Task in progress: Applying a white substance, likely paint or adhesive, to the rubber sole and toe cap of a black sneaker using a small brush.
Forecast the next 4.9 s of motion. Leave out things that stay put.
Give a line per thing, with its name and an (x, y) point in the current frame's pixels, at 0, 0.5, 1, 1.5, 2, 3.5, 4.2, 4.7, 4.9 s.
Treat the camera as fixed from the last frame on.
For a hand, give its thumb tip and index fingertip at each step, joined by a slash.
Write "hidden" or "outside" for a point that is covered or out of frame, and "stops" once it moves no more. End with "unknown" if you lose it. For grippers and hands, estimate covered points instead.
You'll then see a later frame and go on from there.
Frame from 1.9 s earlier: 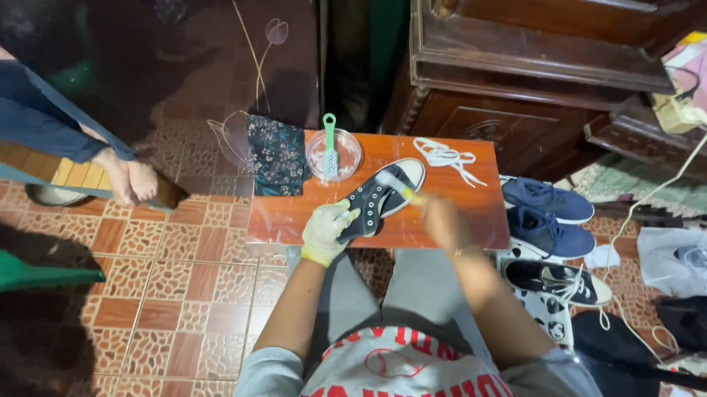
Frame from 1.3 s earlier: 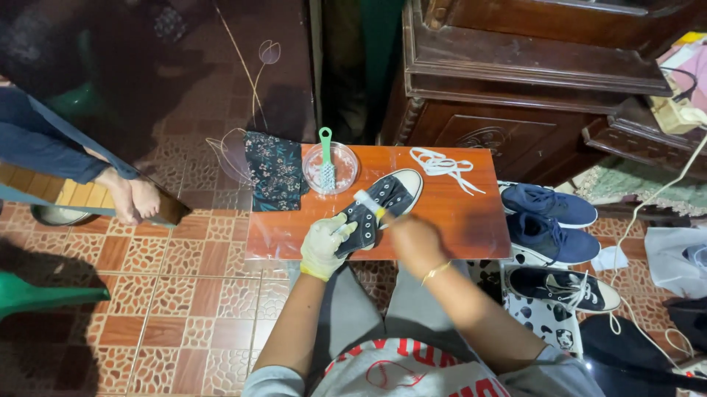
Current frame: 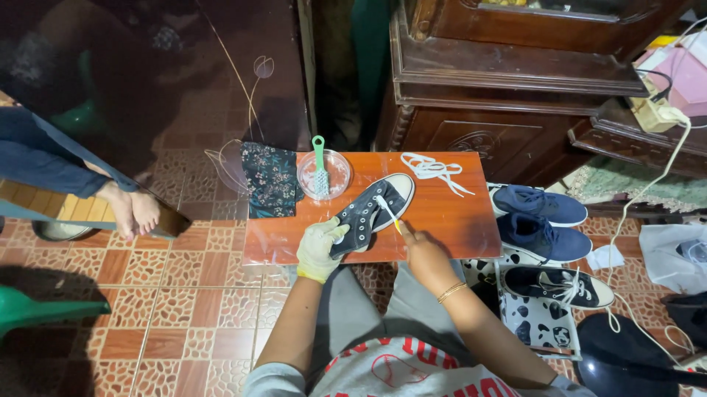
yellow and white toothbrush: (395, 221) (400, 218) (424, 228) (374, 242) (382, 235) (369, 184) (401, 223) (382, 242) (408, 227)
left hand: (348, 235)/(348, 226) (345, 235)/(347, 228) (348, 248)/(340, 231) (335, 209)/(323, 210) (334, 209)/(323, 210) (330, 210)/(320, 211) (336, 208)/(326, 204) stops
right hand: (410, 249)/(402, 223) (414, 237)/(406, 214) (430, 243)/(425, 221) (394, 269)/(382, 247) (403, 255)/(391, 236) (381, 193)/(378, 190) (412, 241)/(409, 222) (392, 257)/(384, 238) (419, 241)/(410, 225)

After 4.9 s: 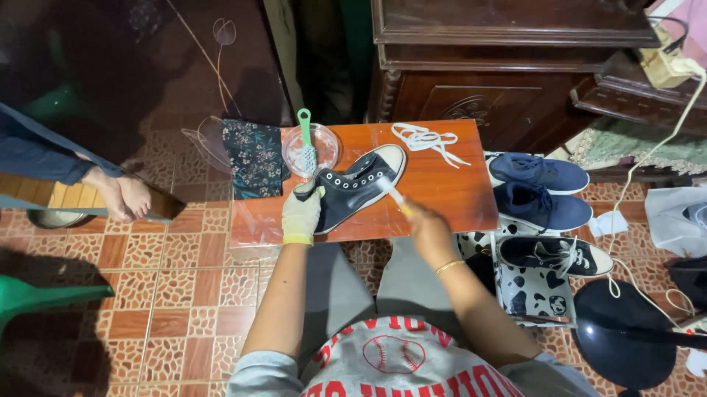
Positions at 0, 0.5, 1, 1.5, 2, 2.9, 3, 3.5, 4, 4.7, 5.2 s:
yellow and white toothbrush: (400, 202) (392, 209) (372, 209) (393, 196) (398, 195) (389, 174) (377, 184) (389, 166) (390, 175) (410, 162) (411, 164)
left hand: (324, 185)/(313, 182) (323, 185)/(312, 181) (322, 186)/(312, 184) (321, 186)/(310, 183) (333, 192)/(314, 156) (373, 206)/(365, 175) (375, 211)/(366, 182) (371, 205)/(366, 182) stops
right hand: (412, 216)/(402, 199) (401, 223)/(394, 204) (376, 224)/(370, 207) (405, 213)/(398, 195) (402, 210)/(397, 191) (402, 193)/(396, 183) (392, 201)/(383, 190) (403, 176)/(393, 166) (406, 189)/(403, 189) (419, 177)/(420, 178) (423, 179)/(415, 165)

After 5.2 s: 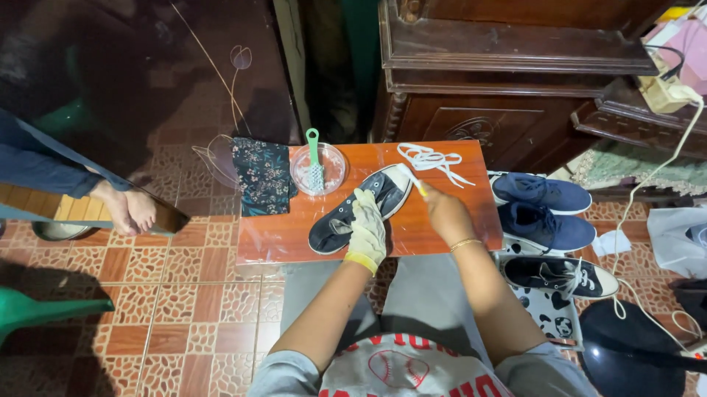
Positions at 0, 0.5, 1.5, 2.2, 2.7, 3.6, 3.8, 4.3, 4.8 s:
yellow and white toothbrush: (418, 184) (413, 204) (410, 231) (369, 259) (366, 263) (376, 241) (376, 235) (377, 240) (381, 184)
left hand: (376, 224)/(371, 202) (375, 224)/(373, 201) (337, 204)/(325, 207) (334, 204)/(328, 210) (332, 204)/(326, 208) (332, 205)/(324, 209) (332, 206)/(326, 207) (333, 205)/(326, 206) (330, 208)/(326, 212)
right hand: (430, 199)/(422, 186) (424, 221)/(416, 201) (416, 246)/(408, 221) (382, 274)/(375, 261) (377, 278)/(372, 271) (384, 254)/(374, 238) (384, 247)/(377, 231) (386, 251)/(379, 235) (395, 201)/(391, 187)

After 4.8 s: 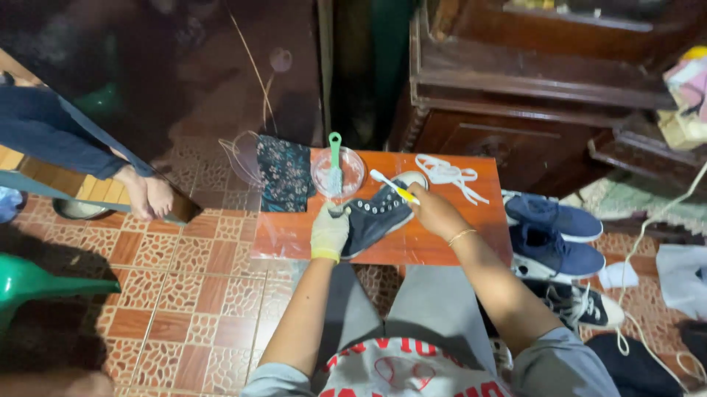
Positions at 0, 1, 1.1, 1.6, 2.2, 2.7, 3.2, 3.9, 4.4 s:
black high-top sneaker without laces: (379, 215) (376, 211) (376, 214) (387, 202) stops
yellow and white toothbrush: (399, 191) (379, 184) (381, 186) (419, 232) (386, 232) (405, 222) (396, 235) (381, 237) (397, 220)
left hand: (347, 209)/(343, 213) (346, 208)/(341, 212) (346, 209)/(340, 213) (366, 216)/(368, 194) (373, 234)/(360, 200) (371, 233)/(361, 201) (371, 233)/(360, 199) (373, 240)/(360, 199) (374, 240)/(360, 199)
right hand: (412, 208)/(409, 195) (392, 191)/(392, 191) (393, 194)/(392, 189) (427, 249)/(427, 236) (402, 247)/(389, 235) (414, 243)/(402, 225) (409, 252)/(398, 237) (397, 252)/(385, 240) (407, 236)/(396, 222)

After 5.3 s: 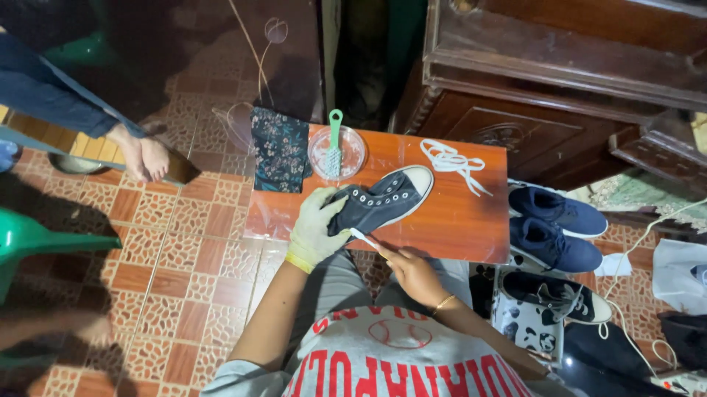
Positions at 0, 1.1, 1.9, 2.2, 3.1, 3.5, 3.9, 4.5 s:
black high-top sneaker without laces: (382, 202) (370, 204) (367, 204) (371, 204) (368, 210) (367, 212) (371, 212) (380, 212)
yellow and white toothbrush: (376, 245) (390, 170) (376, 192) (368, 235) (372, 212) (365, 212) (345, 226) (423, 235)
left hand: (356, 230)/(351, 194) (356, 239)/(338, 195) (352, 239)/(311, 182) (356, 241)/(307, 180) (338, 212)/(330, 203) (338, 215)/(329, 187) (341, 218)/(330, 186) (354, 201)/(349, 207)
right hand: (389, 263)/(376, 248) (400, 186)/(397, 172) (389, 210)/(380, 196) (386, 246)/(375, 236) (383, 231)/(373, 211) (379, 230)/(365, 210) (363, 242)/(350, 224) (427, 253)/(425, 229)

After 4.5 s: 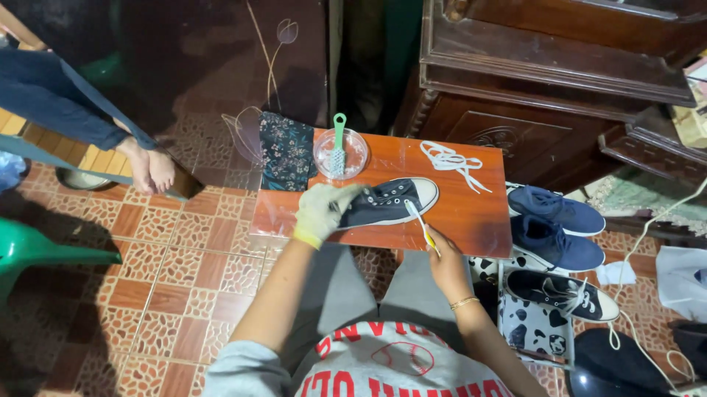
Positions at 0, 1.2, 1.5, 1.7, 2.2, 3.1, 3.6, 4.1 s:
yellow and white toothbrush: (424, 229) (427, 200) (410, 208) (391, 218) (423, 198) (397, 196) (369, 161) (393, 204)
left hand: (357, 193)/(352, 201) (367, 239)/(367, 239) (366, 238)/(364, 239) (366, 236)/(363, 237) (352, 229)/(313, 206) (361, 235)/(351, 220) (368, 234)/(345, 201) (365, 224)/(358, 195)
right hand: (428, 247)/(426, 223) (435, 213)/(442, 216) (422, 218)/(421, 212) (391, 229)/(401, 230) (428, 211)/(426, 195) (409, 213)/(401, 193) (386, 168)/(385, 169) (407, 225)/(395, 207)

